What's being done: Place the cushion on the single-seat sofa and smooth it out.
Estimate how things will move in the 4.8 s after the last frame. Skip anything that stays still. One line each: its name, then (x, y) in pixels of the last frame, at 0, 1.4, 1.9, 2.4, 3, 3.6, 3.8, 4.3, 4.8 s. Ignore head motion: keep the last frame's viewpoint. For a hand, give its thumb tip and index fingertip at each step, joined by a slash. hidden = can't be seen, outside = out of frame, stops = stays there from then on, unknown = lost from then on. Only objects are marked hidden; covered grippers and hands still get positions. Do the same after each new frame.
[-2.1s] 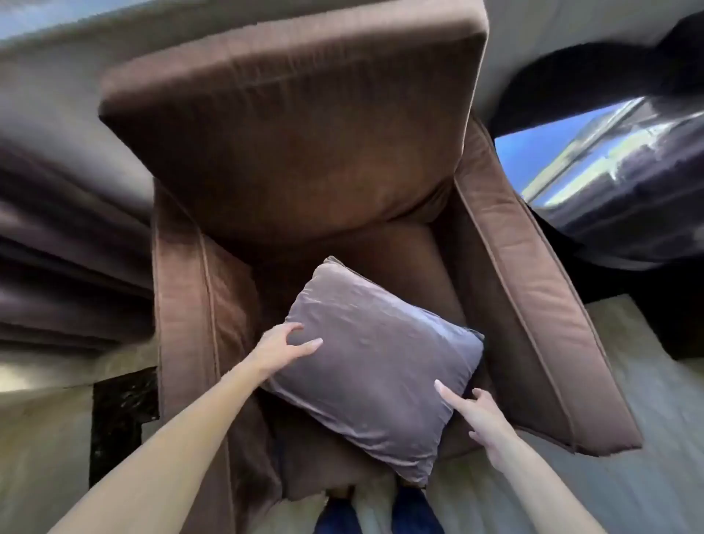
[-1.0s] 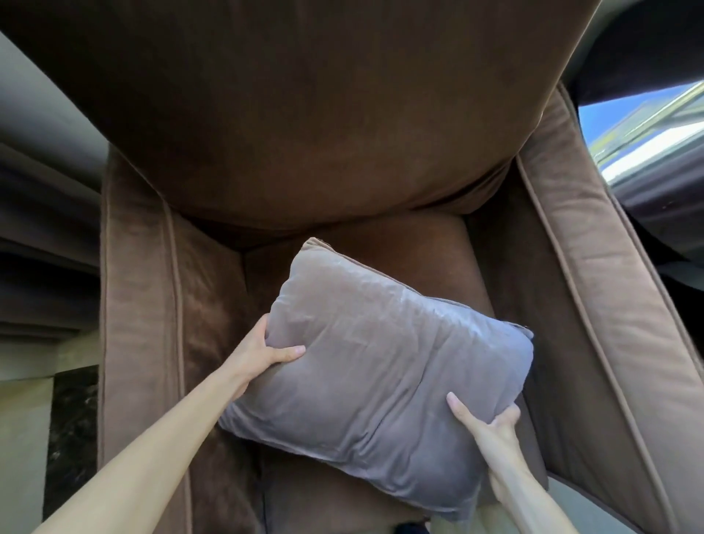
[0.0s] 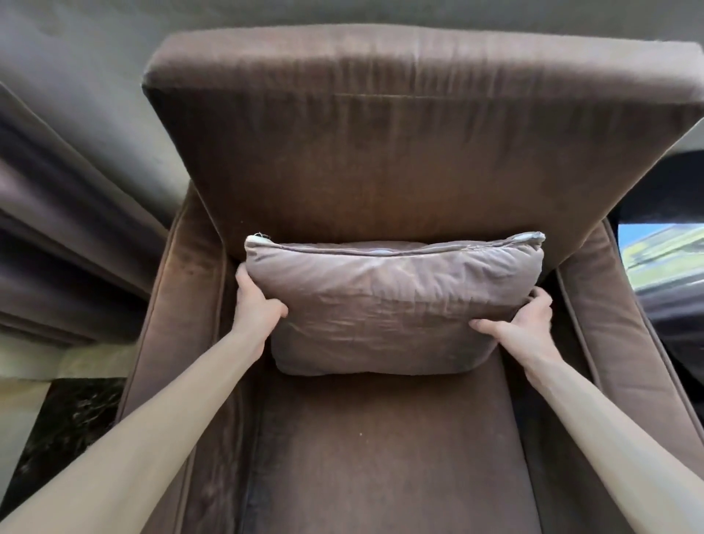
left hand: (281, 309)/(246, 255) (308, 256)/(300, 251) (286, 257)/(278, 258) (297, 268)/(290, 246) (348, 303)/(348, 261) (365, 324)/(366, 282) (343, 320)/(347, 279) (374, 359)/(375, 316) (342, 342)/(350, 304)
right hand: (471, 322)/(528, 287) (458, 266)/(466, 255) (484, 268)/(492, 264) (471, 271)/(482, 245) (437, 300)/(446, 262) (395, 322)/(400, 282) (426, 318)/(432, 277) (379, 358)/(380, 321) (429, 347)/(426, 309)

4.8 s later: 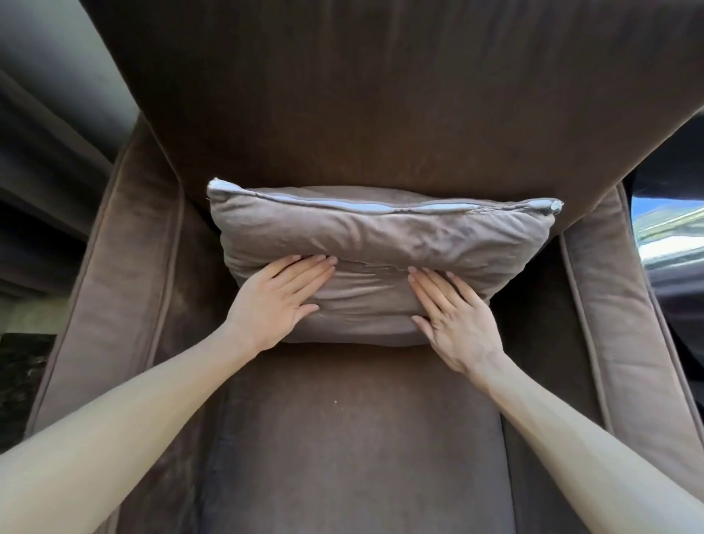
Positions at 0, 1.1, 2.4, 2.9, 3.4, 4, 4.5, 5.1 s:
left hand: (317, 304)/(328, 261) (308, 330)/(305, 325) (311, 329)/(296, 301) (369, 252)/(358, 183) (346, 223)/(333, 205) (282, 204)/(270, 196) (263, 204)/(255, 198) (367, 278)/(373, 251)
right hand: (414, 313)/(415, 271) (387, 318)/(391, 339) (417, 343)/(425, 321) (380, 242)/(391, 181) (401, 214)/(417, 208) (469, 225)/(477, 217) (492, 232)/(496, 225) (389, 266)/(386, 223)

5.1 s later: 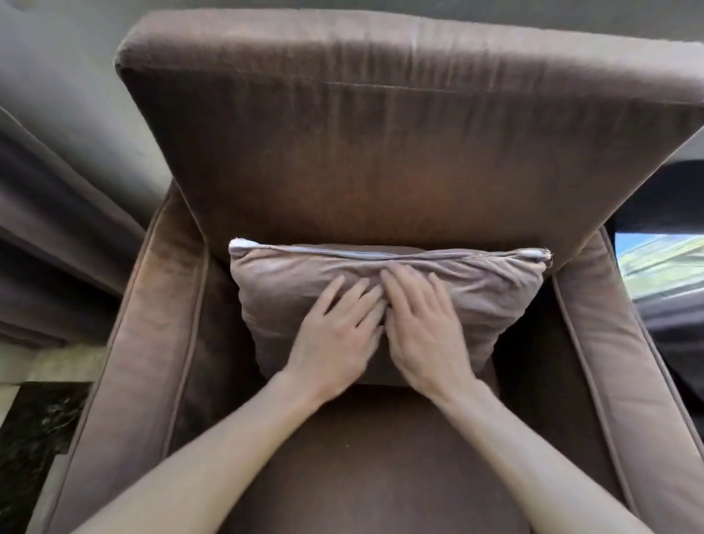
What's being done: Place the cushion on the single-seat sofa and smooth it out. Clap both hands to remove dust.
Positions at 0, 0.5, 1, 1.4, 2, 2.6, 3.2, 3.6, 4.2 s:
left hand: (375, 325)/(379, 299) (345, 316)/(343, 270) (327, 327)/(328, 279) (355, 370)/(356, 313) (320, 364)/(313, 318) unknown
right hand: (394, 313)/(390, 274) (418, 306)/(424, 268) (418, 323)/(426, 282) (396, 356)/(396, 310) (452, 365)/(466, 328) unknown

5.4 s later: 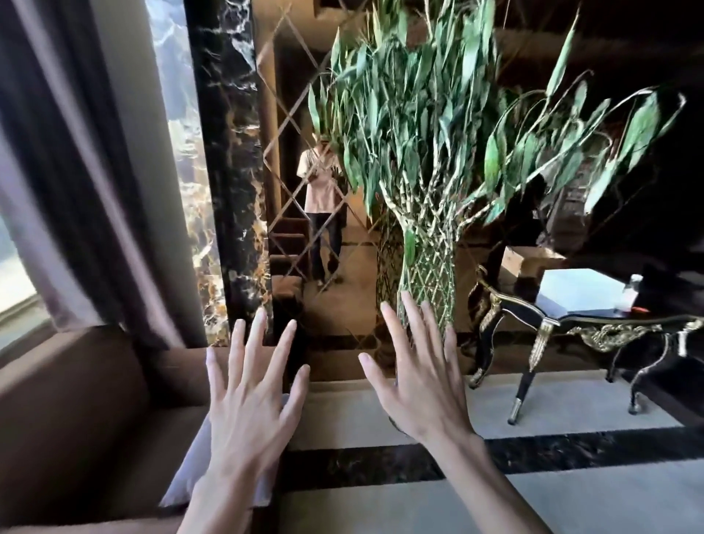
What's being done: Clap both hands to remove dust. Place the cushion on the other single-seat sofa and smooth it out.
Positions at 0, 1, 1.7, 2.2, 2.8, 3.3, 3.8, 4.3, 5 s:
grey-mauve velvet cushion: (209, 468) (209, 468) (209, 468) (209, 468) (240, 438) (204, 419) (128, 417) (125, 419) (126, 412)
left hand: (301, 374)/(289, 327) (298, 283)/(282, 265) (214, 332)/(183, 339) (212, 404)/(185, 431) (217, 447)/(197, 480) (192, 434)/(174, 456) (115, 450)/(92, 461) (84, 463)/(60, 477) (87, 422)/(85, 421)
right hand: (367, 357)/(388, 303) (332, 273)/(336, 250) (239, 304)/(232, 289) (226, 360)/(223, 358) (232, 406)/(233, 394) (206, 382)/(205, 380) (146, 375)/(148, 374) (141, 378)/(143, 366) (119, 391)/(118, 386)

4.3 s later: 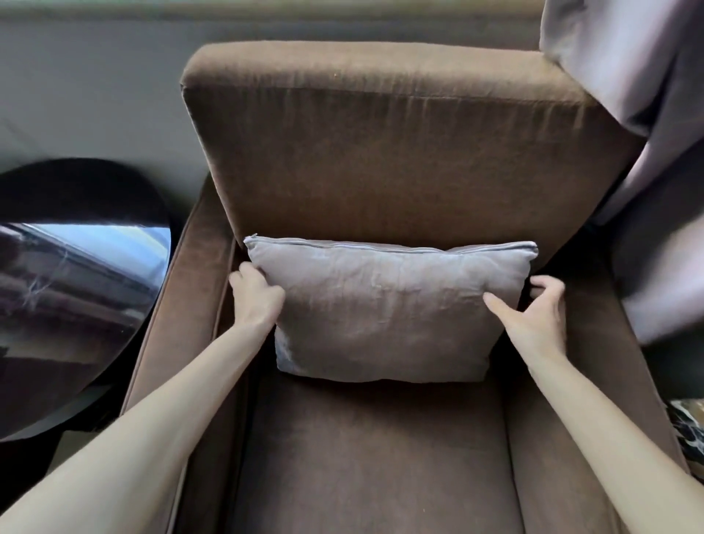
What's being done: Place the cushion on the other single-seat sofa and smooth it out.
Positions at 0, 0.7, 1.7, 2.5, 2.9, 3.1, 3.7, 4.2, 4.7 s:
grey-mauve velvet cushion: (385, 312) (391, 309) (391, 310) (395, 300) (395, 300) (395, 300) (395, 300) (395, 300) (393, 294)
left hand: (275, 297)/(259, 275) (346, 258)/(347, 254) (278, 267)/(276, 266) (380, 326)/(376, 284) (340, 297)/(339, 260) (341, 308)/(342, 266) (347, 315)/(355, 275) (342, 348)/(347, 321) (384, 298)/(363, 317)
right hand: (485, 297)/(527, 284) (441, 268)/(445, 264) (499, 282)/(496, 265) (392, 328)/(396, 288) (451, 309)/(460, 270) (452, 321)/(459, 283) (417, 329)/(417, 288) (427, 355)/(429, 334) (404, 301)/(397, 322)

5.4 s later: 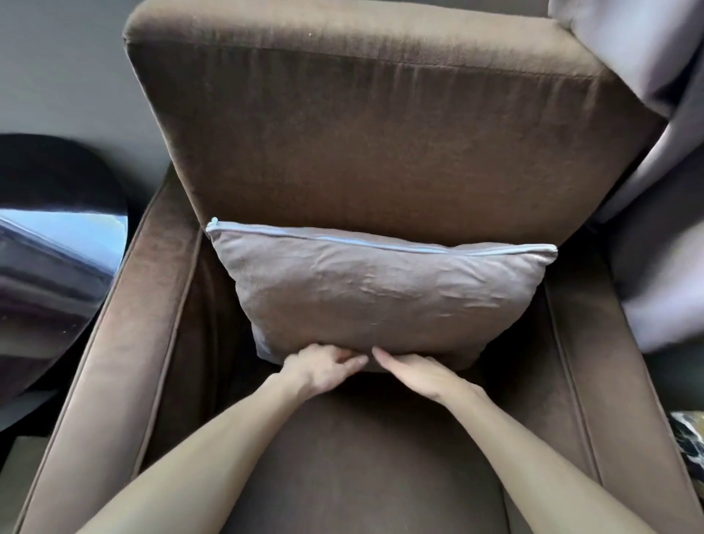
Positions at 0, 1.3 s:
left hand: (366, 354)/(360, 352) (276, 227)/(267, 238)
right hand: (374, 343)/(381, 350) (517, 253)/(530, 261)

